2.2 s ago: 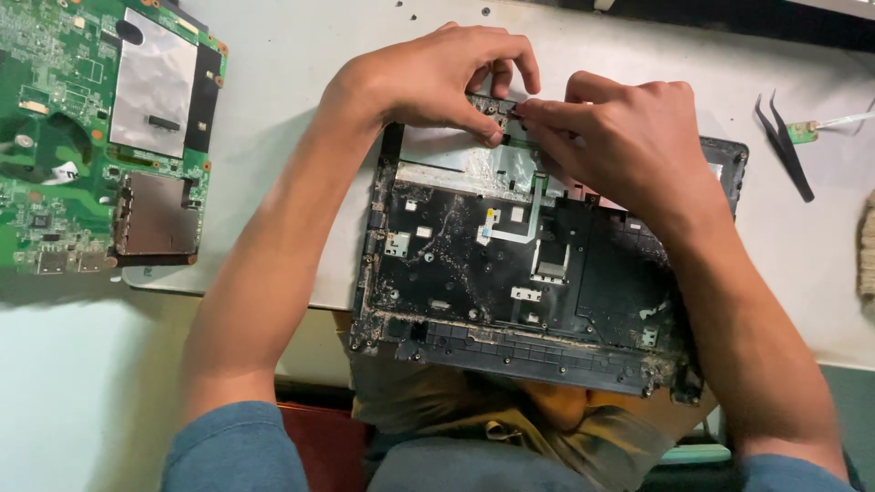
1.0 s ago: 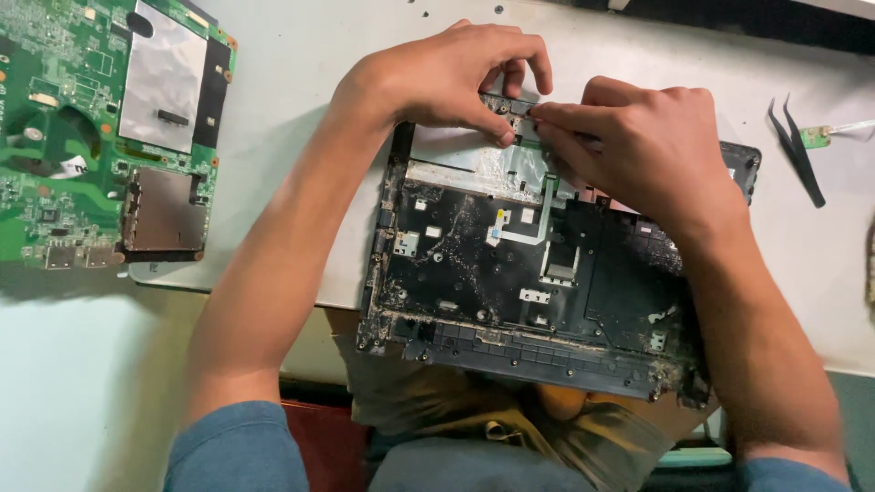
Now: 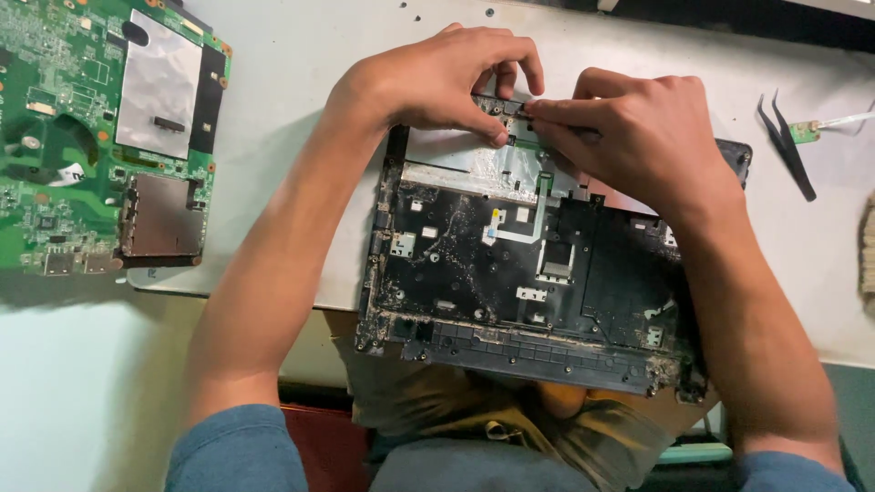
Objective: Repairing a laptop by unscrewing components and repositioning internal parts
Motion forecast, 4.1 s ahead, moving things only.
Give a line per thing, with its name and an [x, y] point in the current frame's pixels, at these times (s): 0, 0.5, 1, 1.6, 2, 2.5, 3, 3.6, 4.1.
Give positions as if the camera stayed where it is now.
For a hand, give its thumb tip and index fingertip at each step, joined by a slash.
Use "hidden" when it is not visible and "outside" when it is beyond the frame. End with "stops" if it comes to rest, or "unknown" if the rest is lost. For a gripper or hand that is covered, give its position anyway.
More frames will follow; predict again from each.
right hand: [540, 121]/[529, 109] [550, 111]/[550, 119] [530, 121]/[528, 103] [531, 111]/[531, 107] [533, 121]/[532, 110] [551, 125]/[547, 119] [557, 120]/[553, 110] [538, 116]/[536, 103] [544, 121]/[540, 109]

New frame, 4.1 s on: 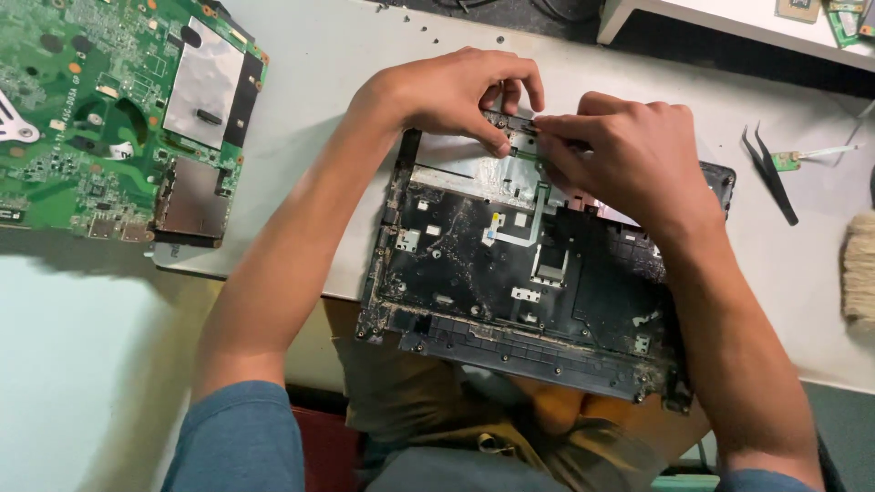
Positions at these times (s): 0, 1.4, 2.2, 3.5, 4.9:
right hand: [541, 137]/[539, 127] [546, 137]/[540, 128] [556, 138]/[551, 130] [541, 152]/[550, 144] [528, 153]/[541, 138]

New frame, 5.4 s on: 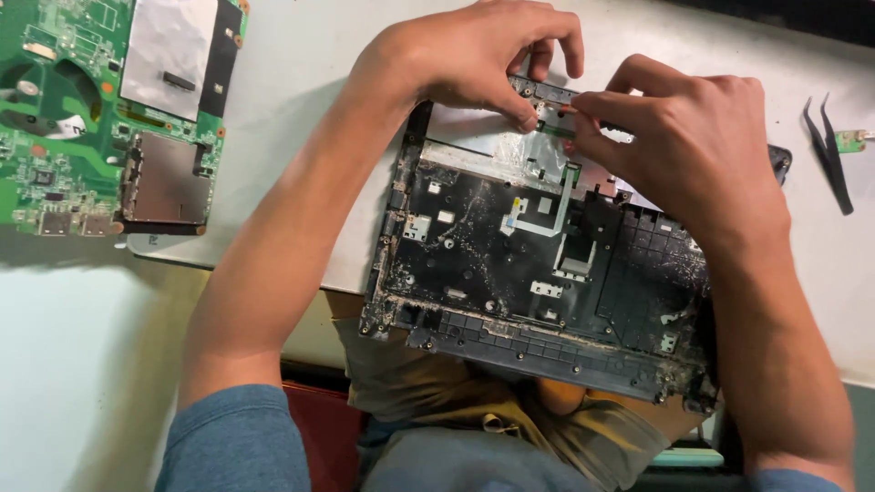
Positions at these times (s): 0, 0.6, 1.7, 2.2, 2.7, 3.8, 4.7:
orange and black screwdriver: [612, 128] [610, 127] [678, 57] hidden hidden [708, 65] [675, 61]
short metal screwdriver bit: hidden hidden [629, 15] outside [590, 51] [600, 51] [600, 51]
thin metal screwdriver bit: hidden hidden hidden hidden hidden [630, 28] [632, 48]
left hand: [527, 130]/[570, 78] [527, 132]/[568, 80] [628, 12]/[615, 39] outside [585, 58]/[596, 37] [616, 28]/[605, 37] [622, 40]/[612, 43]
right hand: [565, 118]/[578, 110] [568, 118]/[579, 108] [640, 52]/[652, 34] unknown

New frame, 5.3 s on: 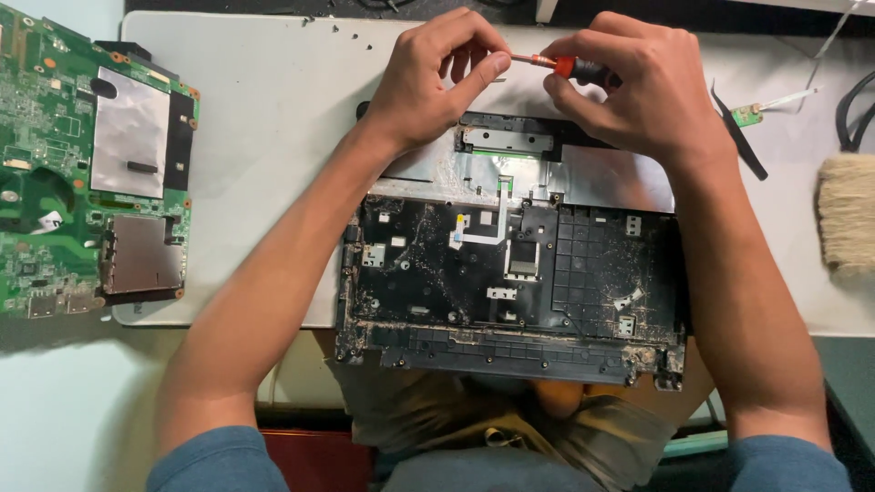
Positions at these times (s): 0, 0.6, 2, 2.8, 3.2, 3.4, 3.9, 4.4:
orange and black screwdriver: [582, 70] [579, 75] [642, 94] [631, 96] [625, 101] [625, 104] [626, 100] [576, 121]
thin metal screwdriver bit: [521, 57] [519, 60] [565, 136] [563, 129] [559, 133] [562, 134] [559, 132] [554, 133]
left hand: [509, 58]/[503, 65] [507, 57]/[499, 65] [516, 69]/[481, 85] [508, 62]/[487, 75] [502, 57]/[495, 65] [508, 66]/[497, 69] [504, 74]/[490, 74] [508, 80]/[494, 77]
right hand: [551, 74]/[545, 63] [547, 76]/[542, 65] [607, 92]/[634, 99] [605, 85]/[628, 95] [602, 89]/[625, 101] [605, 88]/[630, 106] [599, 87]/[620, 96] [579, 99]/[631, 111]

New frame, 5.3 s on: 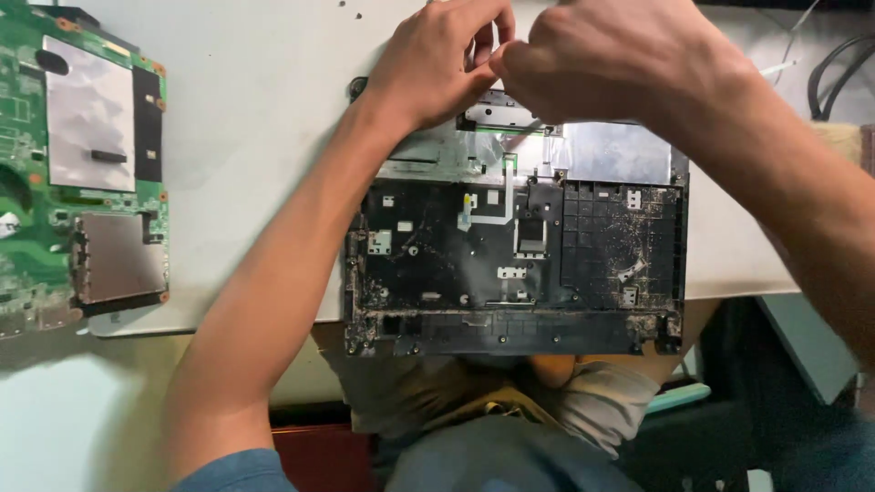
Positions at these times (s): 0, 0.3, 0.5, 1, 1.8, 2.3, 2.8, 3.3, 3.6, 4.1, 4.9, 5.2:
orange and black screwdriver: [564, 53] [556, 38] [606, 50] [600, 62] [587, 99] [598, 90] [611, 79] [624, 68] [591, 89] [606, 35] hidden hidden
left hand: [505, 54]/[499, 49] [519, 37]/[499, 38] [514, 44]/[503, 40] [512, 50]/[505, 50] [509, 57]/[500, 52] [507, 65]/[499, 60] [511, 56]/[504, 49] [511, 56]/[500, 50] [507, 55]/[500, 50] [508, 53]/[498, 46] [510, 56]/[500, 54] [509, 60]/[498, 58]
right hand: [516, 45]/[551, 68] [510, 14]/[544, 29] [561, 23]/[635, 33] [592, 83]/[613, 68] [580, 92]/[616, 85] [562, 97]/[619, 88] unknown

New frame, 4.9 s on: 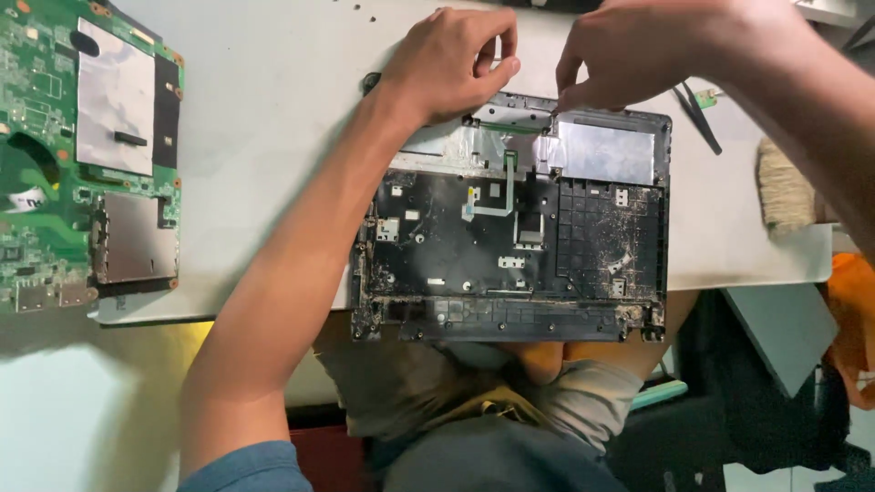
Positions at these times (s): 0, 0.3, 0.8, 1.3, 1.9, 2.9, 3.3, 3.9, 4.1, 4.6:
orange and black screwdriver: hidden hidden hidden [603, 68] [585, 93] [613, 74] hidden hidden hidden hidden
right hand: [564, 104]/[576, 109] [577, 105]/[601, 90] [567, 106]/[594, 104] [591, 54]/[572, 60] [581, 106]/[596, 83] [583, 72]/[581, 54] [593, 102]/[600, 99] [567, 97]/[604, 112] [602, 103]/[611, 104] [582, 84]/[618, 116]

